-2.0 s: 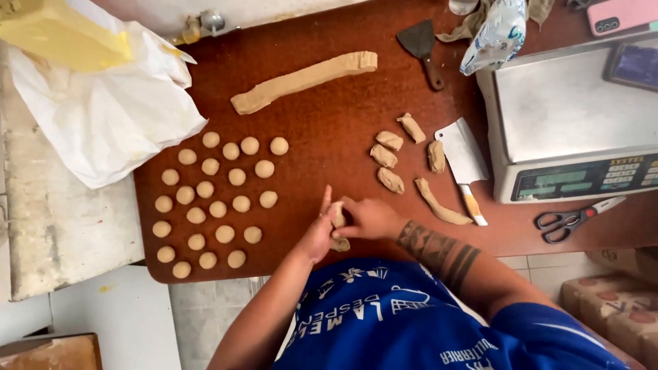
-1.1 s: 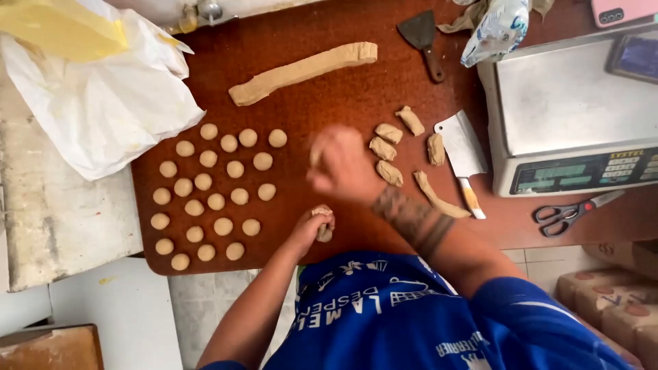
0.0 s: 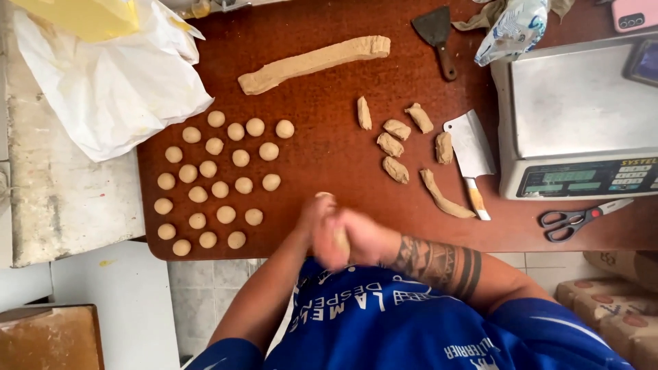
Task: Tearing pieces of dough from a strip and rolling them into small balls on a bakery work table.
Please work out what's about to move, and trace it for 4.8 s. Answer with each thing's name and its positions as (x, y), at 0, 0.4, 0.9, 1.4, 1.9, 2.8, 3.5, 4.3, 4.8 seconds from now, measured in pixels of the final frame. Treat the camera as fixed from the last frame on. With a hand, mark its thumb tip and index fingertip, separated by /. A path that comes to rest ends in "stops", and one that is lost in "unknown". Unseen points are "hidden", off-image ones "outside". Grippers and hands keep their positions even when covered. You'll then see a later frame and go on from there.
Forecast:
dough piece: (324, 197) (336, 221) (359, 195) (363, 202) (358, 202) (360, 200) (332, 190) (354, 128) (354, 128)
dough piece: (340, 242) (394, 115) stops
dough piece: hidden hidden hidden hidden hidden hidden (361, 257) (401, 216) (345, 216)
short dough strip: (442, 199) (442, 199) (442, 199) (442, 199) (442, 199) (442, 199) (442, 199) (442, 199) (452, 210)
left hand: (335, 201)/(335, 207) (325, 203)/(334, 204) (369, 221)/(366, 207) (373, 226)/(369, 228) (368, 222)/(366, 218) (375, 219)/(370, 215) (348, 201)/(347, 208) (366, 177)/(362, 174) (356, 208)/(352, 207)
right hand: (332, 232)/(328, 236) (372, 129)/(366, 115) (361, 193)/(361, 187) (363, 196)/(359, 184) (348, 203)/(348, 189) (370, 188)/(340, 176) (351, 276)/(325, 266) (393, 225)/(392, 209) (400, 194)/(417, 181)

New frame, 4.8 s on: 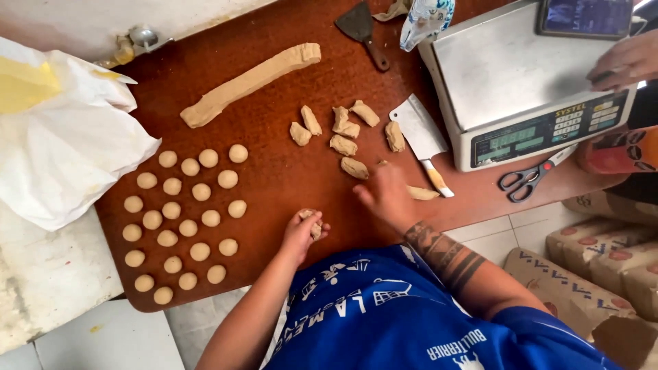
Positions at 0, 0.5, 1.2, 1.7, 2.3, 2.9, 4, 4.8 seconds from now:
dough piece: (311, 223) (335, 210) (329, 202) (328, 202) (332, 208) (332, 210) (366, 218) (352, 221)
dough piece: (355, 168) (355, 168) (355, 168) (355, 168) (355, 168) (355, 168) (355, 168) (277, 237)
short dough strip: (415, 192) (365, 207) (352, 209) (351, 212) (350, 214) (350, 221) (405, 177) (405, 177)
left hand: (320, 213)/(317, 213) (322, 190)/(344, 195) (346, 206)/(329, 186) (346, 208)/(332, 189) (346, 214)/(339, 201) (344, 217)/(338, 206) (319, 210)/(325, 207) (283, 244)/(281, 230)
right hand: (357, 190)/(370, 173) (363, 220)/(365, 196) (342, 219)/(353, 213) (342, 221)/(352, 216) (356, 212)/(364, 208) (343, 230)/(358, 222) (359, 223)/(360, 207) (350, 230)/(354, 212)

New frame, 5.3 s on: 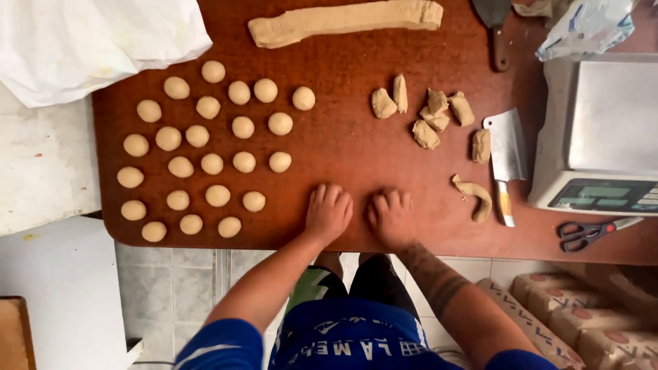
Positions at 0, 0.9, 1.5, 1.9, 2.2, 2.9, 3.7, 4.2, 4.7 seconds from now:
left hand: (349, 201)/(345, 204) (354, 200)/(347, 196) (345, 184)/(336, 182) (344, 179)/(338, 176) (335, 193)/(325, 189) (335, 188)/(324, 189) (341, 200)/(334, 193) unknown
right hand: (369, 208)/(375, 199) (370, 207)/(380, 198) (406, 191)/(420, 188) (400, 181)/(414, 177) (397, 200)/(410, 190) (394, 195)/(405, 191) (379, 201)/(393, 188) (539, 281)/(555, 280) outside

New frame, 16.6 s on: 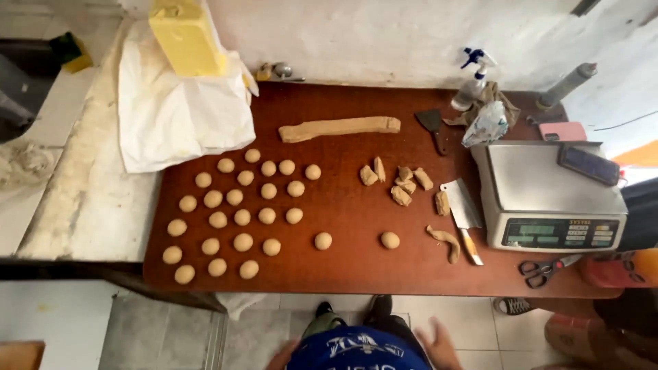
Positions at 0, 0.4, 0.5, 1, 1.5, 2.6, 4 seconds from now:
dough piece: (390, 241) (390, 241) (390, 241) (390, 241) (388, 244) (394, 247) (308, 155)
dough piece: (323, 241) (323, 241) (323, 241) (323, 241) (324, 246) (321, 256) (243, 194)
left hand: (290, 345)/(282, 332) (281, 335)/(277, 349) (286, 330)/(274, 352) (332, 255)/(329, 255) (332, 250)/(321, 240) (330, 257)/(323, 252) (241, 186)/(236, 174)
right hand: (415, 330)/(430, 323) (425, 349)/(429, 359) (419, 334)/(426, 351) (413, 277)/(420, 287) (378, 247)/(388, 235) (389, 258)/(391, 242) (377, 221)/(379, 216)

